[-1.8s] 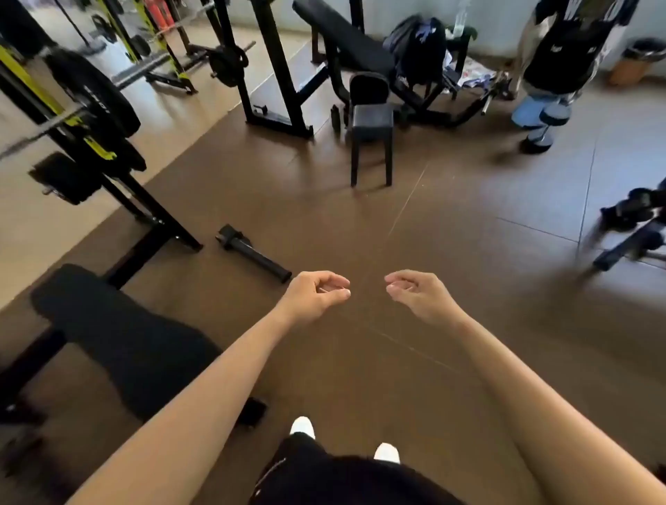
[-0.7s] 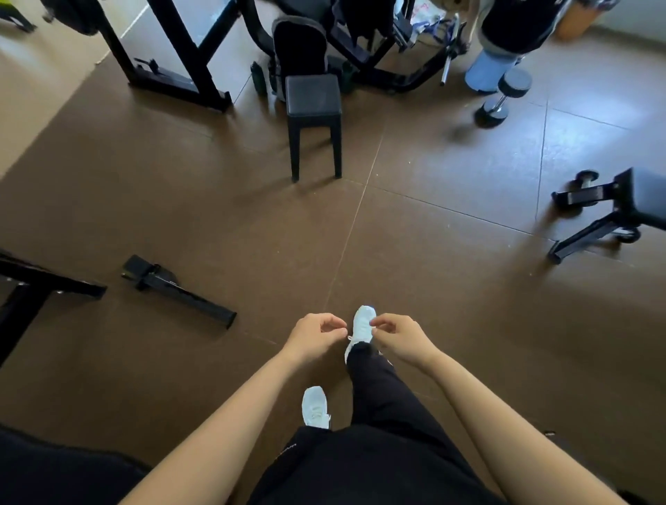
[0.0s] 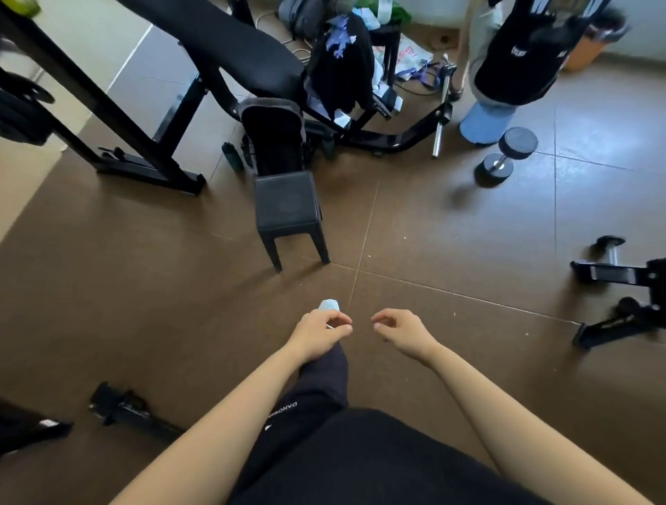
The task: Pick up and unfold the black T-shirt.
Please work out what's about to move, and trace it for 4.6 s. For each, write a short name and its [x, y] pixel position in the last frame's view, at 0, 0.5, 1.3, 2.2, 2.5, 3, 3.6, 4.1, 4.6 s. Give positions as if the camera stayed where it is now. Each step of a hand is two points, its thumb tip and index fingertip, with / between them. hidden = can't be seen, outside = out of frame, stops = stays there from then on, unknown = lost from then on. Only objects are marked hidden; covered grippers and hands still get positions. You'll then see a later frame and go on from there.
black T-shirt with eagle print: [340, 62] [340, 62] [340, 62] [337, 55] [337, 41] [347, 48] [344, 48] [325, 31] [301, 7]
left hand: [348, 331]/[350, 328] [359, 143]/[361, 146] [343, 20]/[346, 17] [327, 15]/[333, 13] outside [339, 5]/[332, 10] outside outside outside
right hand: [377, 329]/[371, 326] [393, 163]/[387, 160] [375, 21]/[372, 19] [352, 18]/[351, 17] [359, 7]/outside [370, 8]/[366, 7] [353, 0]/outside outside outside

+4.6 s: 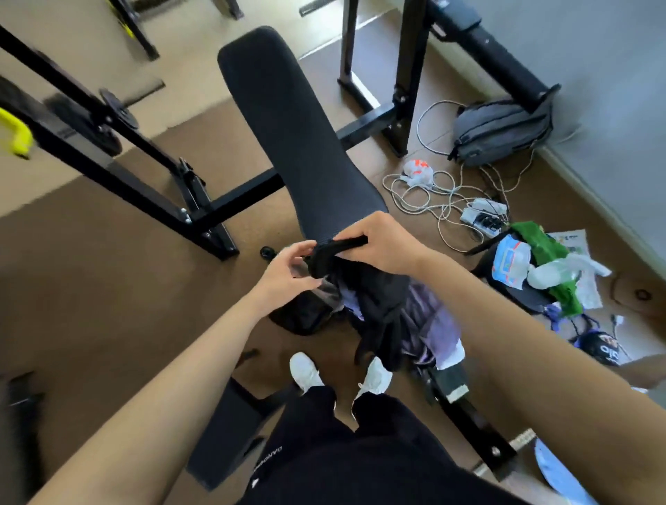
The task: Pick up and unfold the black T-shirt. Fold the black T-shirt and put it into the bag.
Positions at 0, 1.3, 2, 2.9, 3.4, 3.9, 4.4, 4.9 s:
black T-shirt with eagle print: [366, 292] [244, 228] [221, 268] [203, 302] [189, 286] [177, 283] [199, 284] [219, 280]
left hand: [319, 284]/[317, 249] [190, 264]/[179, 263] [185, 261]/[179, 257] [156, 256]/[156, 257] [82, 229]/[86, 224] [101, 233]/[91, 225] [124, 228]/[123, 231] [143, 238]/[142, 237]
right hand: [341, 254]/[334, 255] [287, 161]/[288, 160] [280, 274]/[282, 279] [241, 294]/[239, 291] [231, 273]/[244, 277] [231, 238]/[233, 240] [257, 249]/[258, 257] [269, 243]/[275, 241]

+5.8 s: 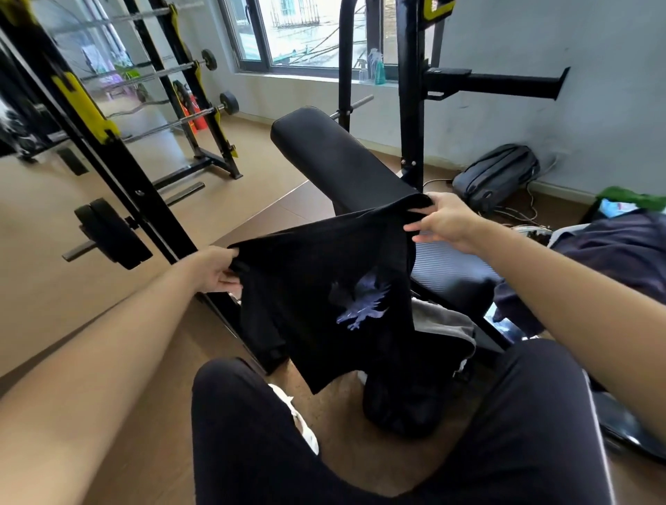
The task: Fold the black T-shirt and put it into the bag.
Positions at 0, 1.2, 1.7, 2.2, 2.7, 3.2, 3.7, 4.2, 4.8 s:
black T-shirt with eagle print: [331, 292] [348, 306] [362, 339] [377, 342] [387, 340] [408, 332] [392, 326] [383, 314] [393, 310]
left hand: [239, 252]/[245, 266] [303, 242]/[296, 242] [324, 257]/[314, 255] [364, 273]/[369, 280] [357, 324]/[358, 288] [389, 319]/[389, 317] [382, 257]/[389, 258] [361, 220]/[365, 222] [382, 308]/[378, 299]
right hand: [414, 232]/[405, 208] [400, 235]/[416, 232] [406, 250]/[416, 251] [367, 284]/[367, 274] [403, 296]/[395, 286] [427, 277]/[420, 267] [447, 283]/[431, 270] [387, 258]/[410, 265] [404, 228]/[400, 218]

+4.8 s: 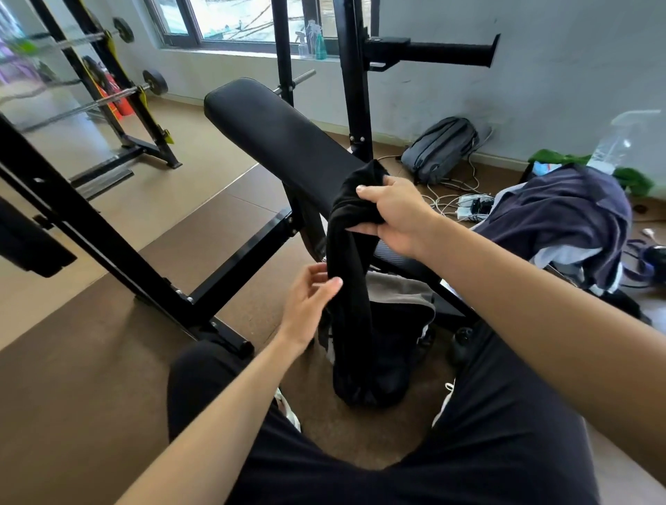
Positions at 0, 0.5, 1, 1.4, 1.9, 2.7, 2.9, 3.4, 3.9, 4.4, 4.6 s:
black T-shirt with eagle print: [352, 281] [371, 258] [356, 282] [346, 298] [332, 321] [339, 301] [335, 297] [342, 279] [342, 272] [341, 285] [342, 283]
left hand: [341, 280]/[336, 272] [375, 275]/[362, 273] [320, 277]/[328, 286] [308, 278]/[323, 283] [310, 256]/[329, 261] [314, 236]/[333, 238] [297, 234]/[314, 235] [291, 222]/[296, 244] [304, 230]/[312, 231] [298, 237]/[298, 240] [294, 231]/[297, 244]
right hand: [355, 192]/[350, 182] [373, 167]/[373, 146] [429, 198]/[436, 177] [424, 242]/[425, 231] [377, 291]/[382, 302] [368, 303]/[370, 253] [379, 272]/[369, 265] [383, 240]/[377, 248] [394, 225]/[383, 239] [389, 231]/[387, 234] [388, 222]/[387, 234]

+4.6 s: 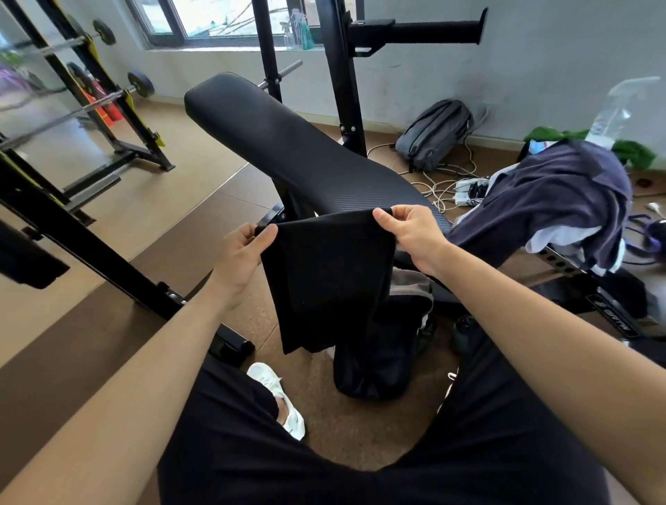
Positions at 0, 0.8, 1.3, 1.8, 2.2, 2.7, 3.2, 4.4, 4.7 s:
black T-shirt with eagle print: [328, 279] [339, 301] [339, 340] [334, 346] [340, 330] [342, 344] [354, 354] [371, 347] [380, 352]
left hand: [275, 228]/[278, 241] [310, 289]/[283, 233] [311, 324]/[320, 294] [314, 346]/[319, 310] [311, 312]/[310, 305] [313, 304]/[317, 310] [340, 349]/[313, 331] [377, 334]/[353, 297] [391, 366]/[363, 309]
right hand: [373, 213]/[373, 226] [373, 285]/[376, 224] [370, 296]/[378, 276] [373, 348]/[357, 310] [371, 308]/[378, 307] [367, 333]/[373, 315] [371, 340]/[381, 319] [382, 311]/[375, 313] [383, 316]/[385, 320]

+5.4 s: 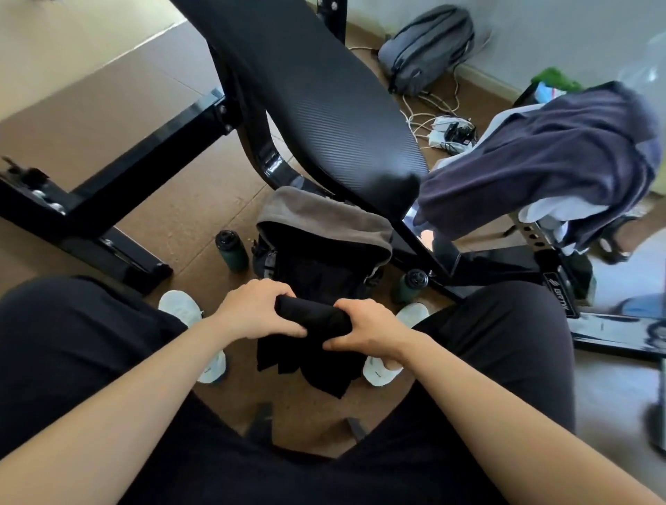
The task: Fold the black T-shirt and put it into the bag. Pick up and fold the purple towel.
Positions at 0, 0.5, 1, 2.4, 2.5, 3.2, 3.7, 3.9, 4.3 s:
black T-shirt with eagle print: [312, 333] [300, 315] [328, 291] [312, 276] [307, 270] hidden hidden hidden hidden
purple towel: [546, 156] [546, 156] [546, 156] [546, 156] [546, 156] [546, 156] [546, 156] [545, 170] [555, 170]
left hand: [308, 332]/[297, 307] [293, 288]/[294, 273] [289, 276]/[268, 274] [252, 223]/[277, 249] [254, 223]/[277, 249] [280, 248]/[284, 260] [344, 230]/[348, 236] [397, 216]/[402, 221] [494, 207]/[488, 181]
right hand: [322, 344]/[333, 323] [326, 332]/[293, 303] [353, 297]/[327, 283] [311, 283]/[324, 280] [303, 279]/[316, 270] [328, 286]/[328, 268] [472, 202]/[485, 222] [490, 196]/[504, 209] [481, 209]/[484, 206]

